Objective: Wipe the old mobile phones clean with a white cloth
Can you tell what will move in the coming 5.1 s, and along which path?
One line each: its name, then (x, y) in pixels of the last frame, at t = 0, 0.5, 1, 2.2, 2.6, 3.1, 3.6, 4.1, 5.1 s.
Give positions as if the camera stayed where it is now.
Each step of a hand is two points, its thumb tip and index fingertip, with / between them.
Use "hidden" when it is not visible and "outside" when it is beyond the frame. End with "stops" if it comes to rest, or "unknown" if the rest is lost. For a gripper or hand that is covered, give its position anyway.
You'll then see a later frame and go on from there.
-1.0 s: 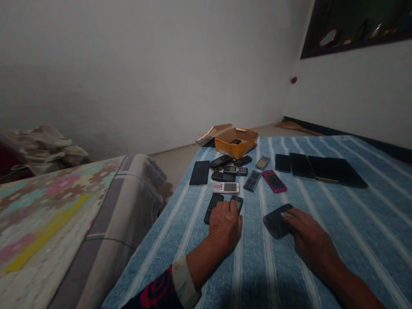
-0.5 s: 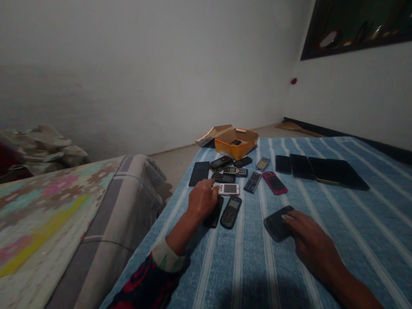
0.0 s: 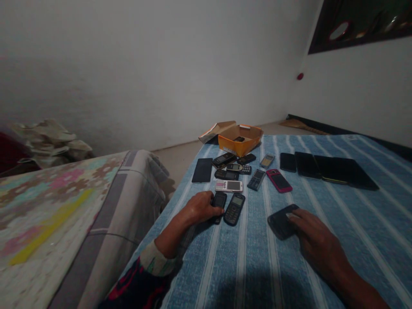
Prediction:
slim black bar phone: (227, 174) (227, 174) (227, 174) (222, 172) (219, 176) (221, 179) (221, 178) (221, 177) (216, 175)
left hand: (221, 211)/(214, 205) (219, 209)/(220, 196) (221, 206)/(221, 196) (212, 179)/(218, 169) (213, 187)/(214, 172) (216, 189)/(216, 176) (217, 188)/(216, 179) (217, 188)/(215, 177) (207, 184)/(210, 173)

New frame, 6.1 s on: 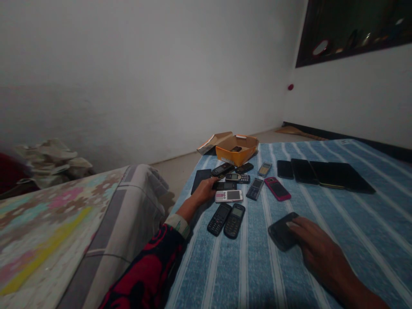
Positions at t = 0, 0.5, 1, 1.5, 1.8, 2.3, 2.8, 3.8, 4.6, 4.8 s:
small white cloth: (291, 224) (291, 224) (290, 223) (281, 228) (290, 221) (288, 220) (285, 220) (277, 218) (273, 226) (272, 227)
left hand: (217, 191)/(222, 184) (214, 191)/(220, 182) (269, 247)/(265, 217) (280, 255)/(276, 224) (279, 253)/(277, 223) (280, 253)/(276, 221) (276, 249)/(273, 218) (275, 249)/(271, 214) stops
right hand: (306, 238)/(289, 230) (305, 238)/(288, 230) (304, 238)/(286, 230) (294, 243)/(277, 235) (303, 236)/(287, 226) (299, 236)/(283, 226) (275, 231)/(264, 229) (280, 224)/(275, 227) (276, 227)/(272, 229) (279, 233)/(267, 225)

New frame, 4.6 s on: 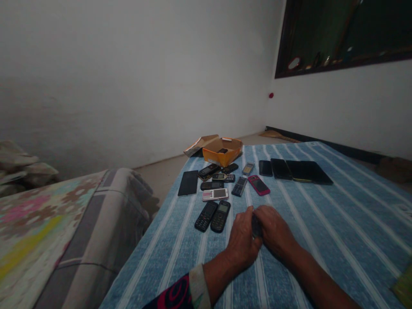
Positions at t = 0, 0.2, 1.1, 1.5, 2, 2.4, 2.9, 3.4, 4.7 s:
small white cloth: (255, 219) (255, 220) (267, 218) (267, 218) (268, 215) (266, 216) (266, 216) (268, 216) (269, 212)
left hand: (257, 239)/(253, 208) (258, 238)/(253, 209) (258, 237)/(252, 212) (258, 239)/(252, 214) (258, 240)/(255, 216) (257, 241)/(255, 218) (257, 242)/(259, 222) (256, 240)/(257, 220) (242, 168)/(240, 164)
right hand: (257, 220)/(254, 222) (260, 225)/(250, 219) (269, 240)/(253, 228) (268, 240)/(254, 228) (274, 236)/(259, 223) (270, 238)/(254, 227) (277, 236)/(262, 221) (271, 238)/(255, 225) (276, 235)/(260, 220)

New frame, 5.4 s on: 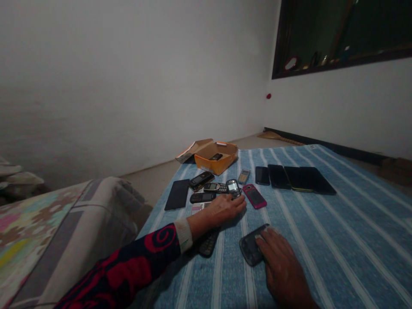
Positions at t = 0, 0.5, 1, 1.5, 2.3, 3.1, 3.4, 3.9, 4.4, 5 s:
small rounded black phone: (234, 190) (238, 199) (238, 199) (236, 197) (231, 175) (229, 178) stops
left hand: (238, 207)/(242, 204) (243, 222)/(245, 220) (242, 223)/(245, 220) (240, 218)/(244, 216) (232, 180)/(238, 181) (250, 268)/(247, 235) (250, 263)/(250, 236) (250, 262)/(249, 232) (250, 260)/(246, 227) (256, 266)/(246, 234)
right hand: (276, 259)/(257, 241) (275, 258)/(257, 241) (274, 260)/(255, 242) (266, 270)/(243, 251) (264, 267)/(246, 248) (263, 263)/(246, 249) (271, 252)/(255, 240) (255, 255)/(240, 238) (250, 240)/(244, 242) (261, 236)/(251, 232)

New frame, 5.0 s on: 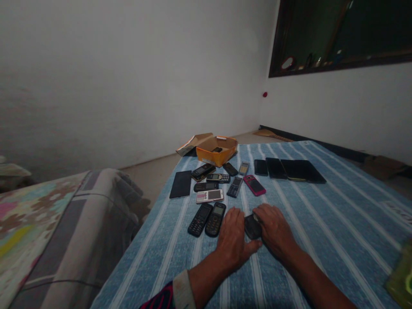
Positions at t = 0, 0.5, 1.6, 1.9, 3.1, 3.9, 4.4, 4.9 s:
dark smartphone: (257, 225) (256, 226) (256, 227) (256, 228) (258, 228) (261, 228) (262, 228) (270, 228)
left hand: (256, 243)/(247, 217) (251, 239)/(248, 219) (251, 240)/(252, 216) (256, 243)/(251, 221) (253, 244)/(250, 219) (254, 238)/(258, 222) (255, 238)/(258, 218) (256, 240)/(259, 218)
right hand: (260, 219)/(252, 216) (254, 222)/(247, 221) (258, 220)/(250, 220) (261, 221)/(252, 220) (266, 221)/(257, 219) (271, 222)/(260, 215) (269, 223)/(258, 217) (264, 229)/(255, 211)

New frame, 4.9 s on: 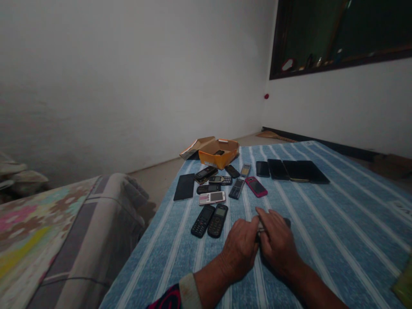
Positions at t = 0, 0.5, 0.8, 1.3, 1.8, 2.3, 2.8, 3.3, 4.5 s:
dark smartphone: (272, 228) (272, 229) (272, 229) (273, 231) (280, 233) (292, 240) stops
left hand: (258, 240)/(260, 218) (260, 241)/(262, 219) (258, 240)/(263, 222) (257, 240)/(261, 228) (256, 246)/(258, 219) (243, 198)/(241, 189) (239, 184)/(242, 186) (234, 189)/(241, 188) (234, 190)/(241, 189)
right hand: (265, 229)/(255, 211) (264, 231)/(256, 208) (264, 230)/(253, 210) (263, 230)/(251, 219) (262, 227)/(252, 219) (265, 227)/(253, 218) (263, 227)/(253, 224) stops

